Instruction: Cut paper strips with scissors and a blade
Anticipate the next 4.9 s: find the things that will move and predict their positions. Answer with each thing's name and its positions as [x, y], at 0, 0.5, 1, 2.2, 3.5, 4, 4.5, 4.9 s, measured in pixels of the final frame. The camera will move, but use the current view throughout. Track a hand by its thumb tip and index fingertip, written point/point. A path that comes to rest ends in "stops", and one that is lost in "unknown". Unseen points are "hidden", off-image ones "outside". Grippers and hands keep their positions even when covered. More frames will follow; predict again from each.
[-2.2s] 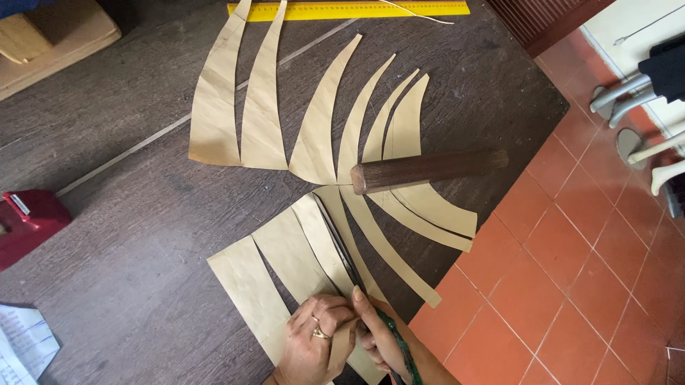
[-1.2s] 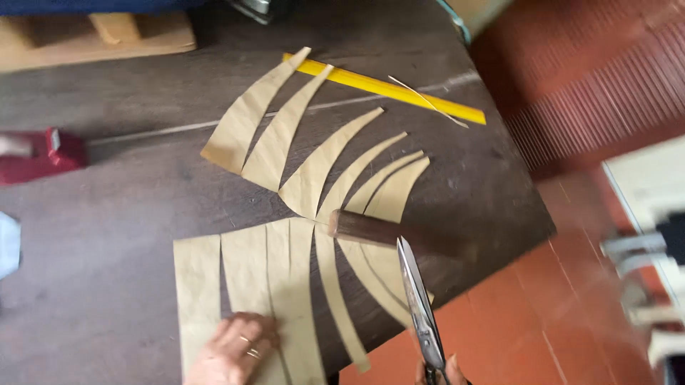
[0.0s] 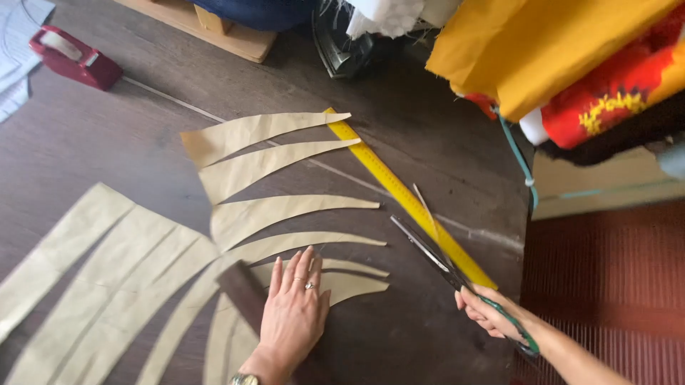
green-handled scissors: [462, 282] [471, 229] [448, 218] [444, 213] [437, 205] [422, 197] [418, 195] [403, 194]
slit brown paper pattern: [218, 250] [234, 235] [244, 234] [245, 235] [235, 240] stops
left hand: [329, 290]/[319, 257] [374, 236]/[360, 202] [368, 230]/[358, 199] [368, 229]/[359, 199] [327, 247]/[307, 212] stops
right hand: [460, 287]/[463, 310] [478, 227]/[477, 249] [461, 223]/[446, 216] [455, 224]/[461, 221] [447, 211]/[438, 213] [428, 205]/[423, 210] [427, 202]/[419, 208] [413, 203]/[418, 204]

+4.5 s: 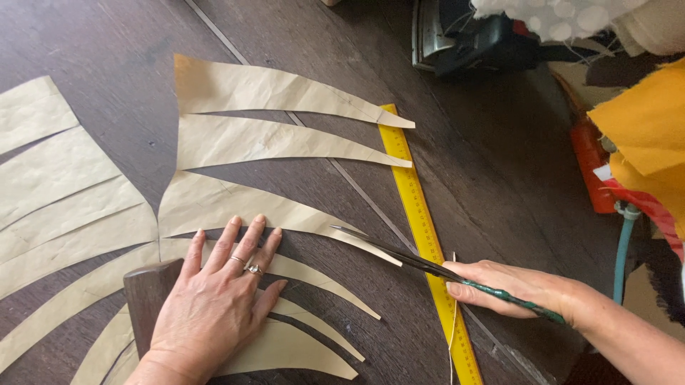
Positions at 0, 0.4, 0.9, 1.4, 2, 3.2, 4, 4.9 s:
green-handled scissors: [445, 274] [422, 262] [410, 254] [396, 250] [384, 243] [371, 221] [325, 215] [292, 212]
left hand: [281, 287]/[278, 231] [280, 287]/[276, 232] [280, 285]/[276, 234] [279, 287]/[272, 237] [124, 276]/[150, 239] stops
right hand: [453, 294]/[438, 288] [432, 284]/[439, 282] [430, 280]/[413, 250] [404, 271]/[430, 266] [405, 262]/[401, 232] [400, 242]/[388, 218] [349, 239]/[375, 232] [320, 232]/[349, 227]

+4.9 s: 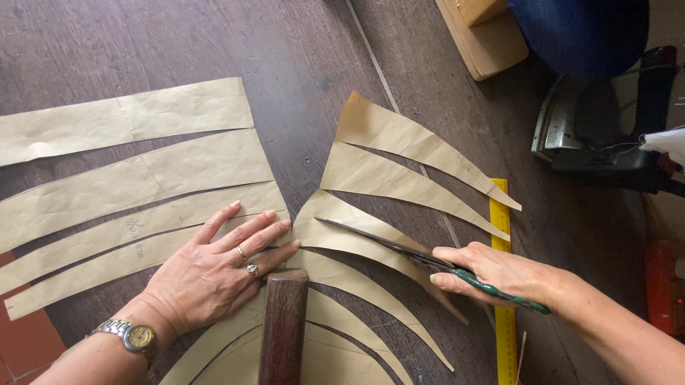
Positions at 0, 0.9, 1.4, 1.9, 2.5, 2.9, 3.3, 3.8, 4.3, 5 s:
green-handled scissors: [432, 261] [425, 258] [423, 257] [423, 255] [467, 294] outside outside outside stops
slit brown paper pattern: [293, 230] [293, 230] [292, 231] [292, 230] [290, 233] [285, 240] [277, 245] [286, 240] [290, 238] [292, 234]
left hand: [258, 274]/[297, 247] [258, 272]/[296, 245] [259, 275]/[297, 246] [258, 273]/[296, 245] [259, 277]/[294, 247] [251, 280]/[289, 249] [171, 265]/[197, 210] [192, 254]/[233, 212] [208, 251]/[247, 212] [226, 245]/[272, 226]
right hand: [432, 280]/[454, 282] [429, 283]/[434, 272] [423, 279]/[438, 273] [423, 278]/[444, 275] [463, 325]/[481, 314] outside outside [301, 275]/[313, 247] [304, 254]/[310, 235] [301, 251]/[301, 234]

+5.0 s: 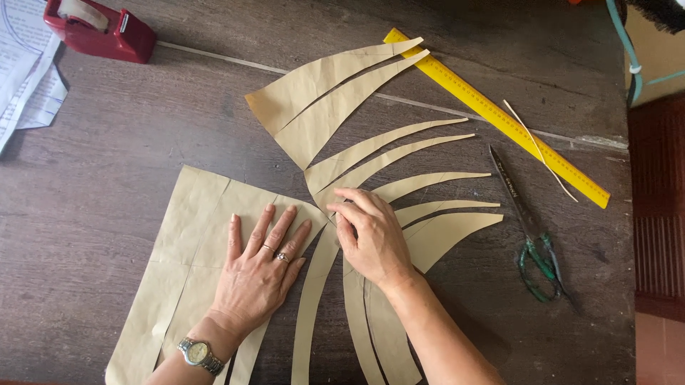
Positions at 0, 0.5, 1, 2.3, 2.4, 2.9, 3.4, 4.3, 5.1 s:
slit brown paper pattern: [324, 214] [324, 215] [325, 213] [319, 205] [319, 205] [315, 204] [313, 203] [312, 203] [320, 206]
left hand: [301, 260]/[310, 223] [303, 265]/[309, 221] [288, 253]/[301, 214] [286, 192]/[302, 169] [287, 198]/[298, 177] [285, 213]/[296, 192] [286, 203]/[297, 182] [287, 202]/[295, 189] [293, 207]/[310, 186]
right hand: [340, 215]/[329, 208] [339, 215]/[329, 208] [340, 215]/[329, 205] [344, 210]/[333, 199] [338, 208]/[325, 199] [326, 210]/[316, 200] [326, 210]/[315, 202] [330, 209]/[316, 200] [356, 201]/[340, 185]

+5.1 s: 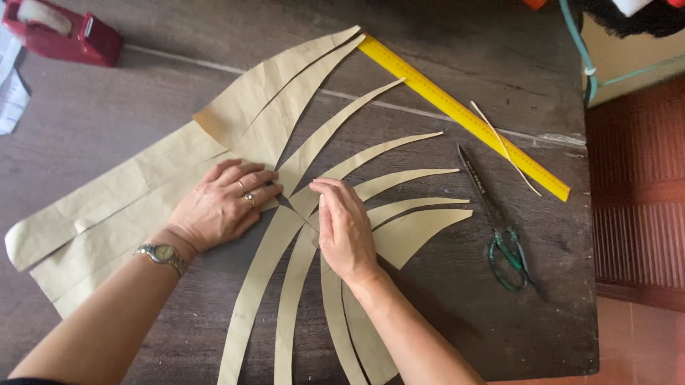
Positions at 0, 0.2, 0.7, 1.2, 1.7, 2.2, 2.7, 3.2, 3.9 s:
slit brown paper pattern: [291, 205] [289, 207] [275, 203] [264, 205] [268, 203] [270, 194] [271, 192] [268, 191] [271, 196]
left hand: [264, 207]/[281, 186] [264, 208]/[279, 188] [251, 205]/[269, 189] [245, 193]/[263, 183] [179, 216]/[200, 210] [146, 247]/[157, 225] [137, 284]/[149, 261] [127, 270]/[136, 261] [218, 193]/[229, 187]
right hand: [326, 199]/[310, 184] [329, 197]/[313, 184] [293, 214]/[284, 204] [251, 252]/[252, 236] [270, 253]/[268, 228] [265, 207]/[260, 202] [270, 216]/[260, 203] [266, 213]/[260, 205] [271, 218]/[263, 210]

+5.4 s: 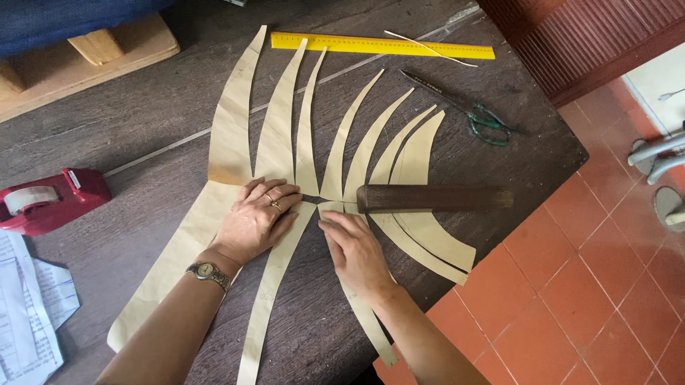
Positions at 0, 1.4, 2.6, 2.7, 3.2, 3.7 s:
right hand: [331, 235]/[316, 225] [327, 255]/[320, 243] [351, 260]/[344, 255] stops

